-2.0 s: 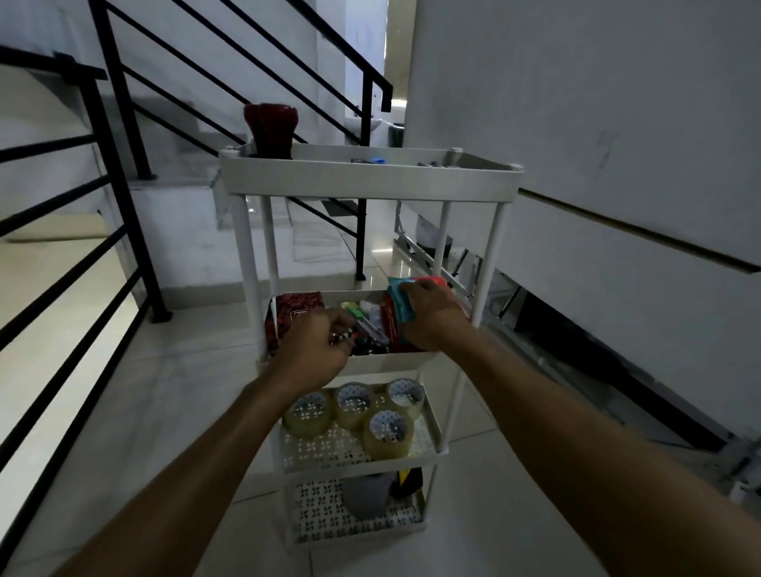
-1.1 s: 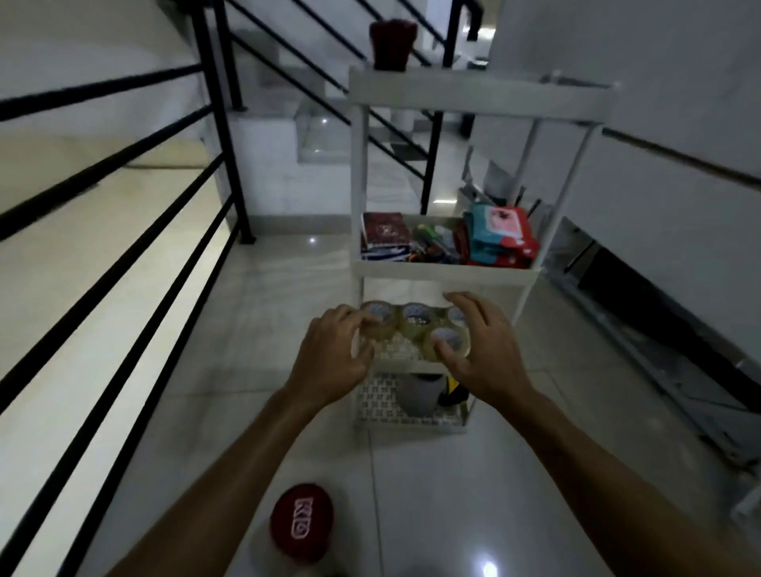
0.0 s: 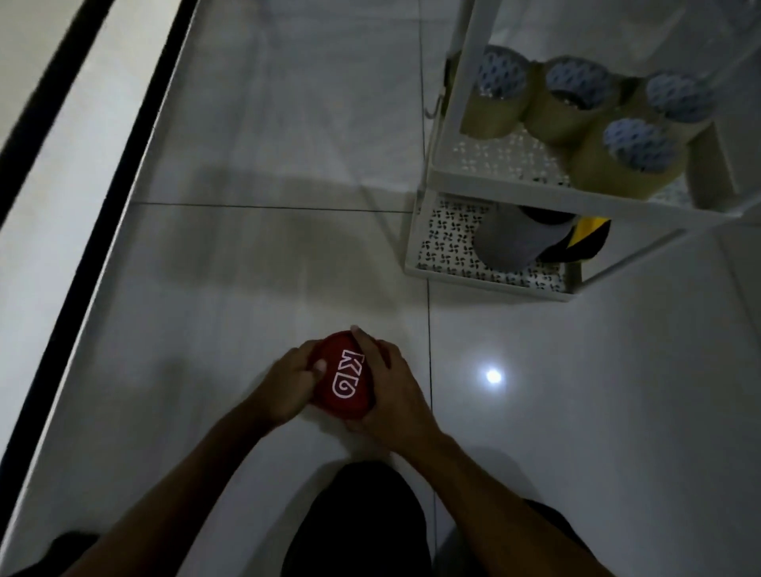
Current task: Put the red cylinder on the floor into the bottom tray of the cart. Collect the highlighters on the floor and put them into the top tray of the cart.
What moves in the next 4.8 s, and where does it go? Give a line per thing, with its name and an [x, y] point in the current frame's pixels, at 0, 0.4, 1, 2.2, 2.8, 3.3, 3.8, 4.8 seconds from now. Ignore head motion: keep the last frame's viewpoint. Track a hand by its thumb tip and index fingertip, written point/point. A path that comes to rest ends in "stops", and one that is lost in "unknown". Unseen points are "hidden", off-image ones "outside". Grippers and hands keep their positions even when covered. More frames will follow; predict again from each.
red cylindrical tin: [345, 375] [446, 328] [460, 239] [449, 232] stops
left hand: [326, 358]/[330, 343] [444, 260]/[399, 209] [468, 114]/[458, 152] [469, 133]/[471, 135] [452, 239]/[426, 160] [493, 570]/[449, 359] [696, 571]/[682, 461] outside
right hand: [333, 420]/[356, 328] [425, 375]/[460, 293] [429, 268]/[481, 204] [436, 269]/[450, 221] [448, 297]/[482, 213] [595, 563]/[747, 355] outside outside

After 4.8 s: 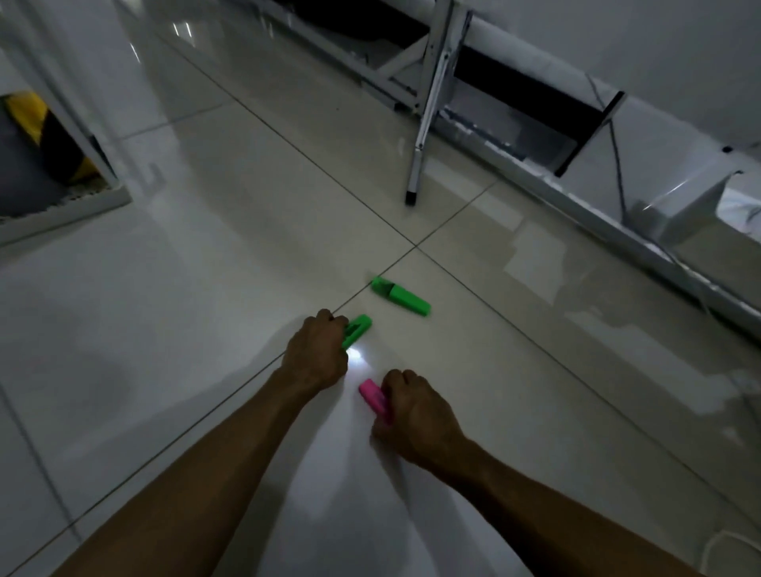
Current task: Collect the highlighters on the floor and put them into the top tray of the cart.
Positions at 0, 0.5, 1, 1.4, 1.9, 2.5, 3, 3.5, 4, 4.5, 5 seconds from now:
green highlighter: [354, 331] [305, 319] [295, 314] [268, 305] [82, 193] hidden hidden hidden hidden hidden hidden
green highlighter: [401, 296] [377, 283] [369, 292] [340, 291] [165, 209] hidden hidden hidden hidden hidden hidden
pink highlighter: [376, 400] [365, 306] [363, 302] [331, 304] [132, 217] hidden hidden hidden hidden hidden hidden
left hand: [337, 351]/[340, 327] [296, 341]/[298, 322] [290, 341]/[286, 318] [263, 334]/[259, 311] [81, 226]/[97, 191] unknown
right hand: [374, 421]/[385, 392] [369, 319]/[375, 286] [371, 322]/[380, 291] [342, 326]/[349, 295] [185, 245]/[177, 215] unknown

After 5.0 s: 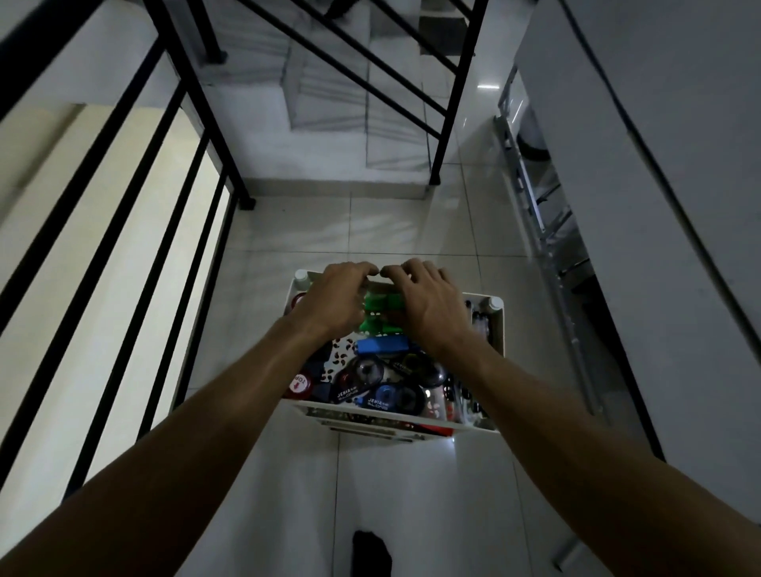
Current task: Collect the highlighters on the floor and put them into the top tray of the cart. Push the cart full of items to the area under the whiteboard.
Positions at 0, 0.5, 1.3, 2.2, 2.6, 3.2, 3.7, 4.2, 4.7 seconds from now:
green highlighter: [382, 302] [395, 294] stops
left hand: [363, 305]/[377, 264] [377, 310]/[384, 285] [339, 391]/[323, 325] [308, 445]/[251, 379] [307, 378]/[306, 380] [313, 391]/[295, 418] [317, 397]/[296, 424] [322, 397]/[300, 427] [319, 403]/[300, 431]
right hand: [381, 317]/[385, 273] [405, 323]/[407, 293] [387, 403]/[408, 346] [429, 481]/[468, 447] [461, 414]/[474, 414] [459, 400]/[458, 421] [457, 403]/[461, 422] [451, 398]/[454, 401] [441, 413]/[444, 405]

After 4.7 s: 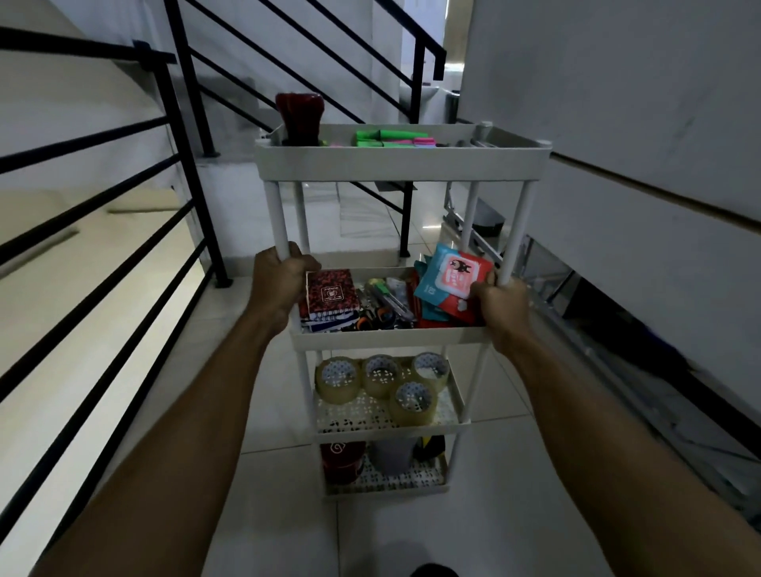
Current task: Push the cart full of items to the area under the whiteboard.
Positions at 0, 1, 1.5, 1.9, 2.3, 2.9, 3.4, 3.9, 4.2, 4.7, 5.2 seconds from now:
white four-tier cart: [392, 321] [393, 327] [391, 324] [392, 327] [395, 322] [385, 324] [383, 350] [384, 361] [384, 369] stops
left hand: [317, 267]/[295, 271] [340, 352]/[311, 344] [326, 366]/[322, 354] [328, 388]/[311, 382] [327, 391]/[310, 391] [328, 414]/[319, 415] [355, 439]/[307, 412] [336, 459]/[335, 455] [339, 461]/[335, 462] [331, 471]/[334, 471] [337, 478]/[337, 476]
right hand: [471, 286]/[472, 277] [447, 344]/[490, 310] [452, 347]/[456, 335] [455, 375]/[472, 366] [455, 382]/[473, 372] [452, 400]/[468, 390] [429, 468]/[451, 433] [442, 439]/[441, 429] [439, 441]/[440, 433] [443, 461]/[447, 461] [435, 462]/[446, 467]

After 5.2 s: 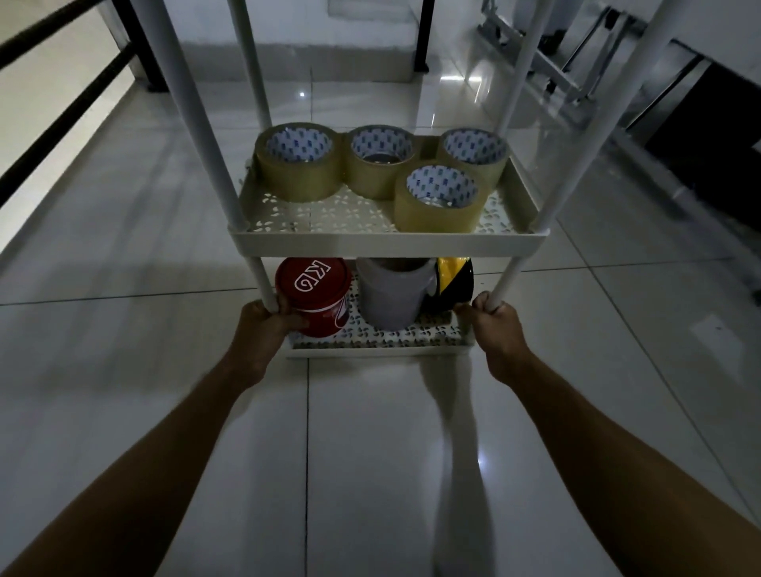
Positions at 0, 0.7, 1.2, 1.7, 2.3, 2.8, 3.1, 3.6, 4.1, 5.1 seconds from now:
white four-tier cart: [386, 173] [385, 171] [395, 100] outside outside outside outside outside outside outside
left hand: [304, 324]/[303, 321] [291, 327]/[285, 323] [308, 296]/[270, 263] outside unknown
right hand: [459, 310]/[478, 316] [462, 325]/[475, 320] [445, 339]/[478, 326] [425, 136]/outside unknown

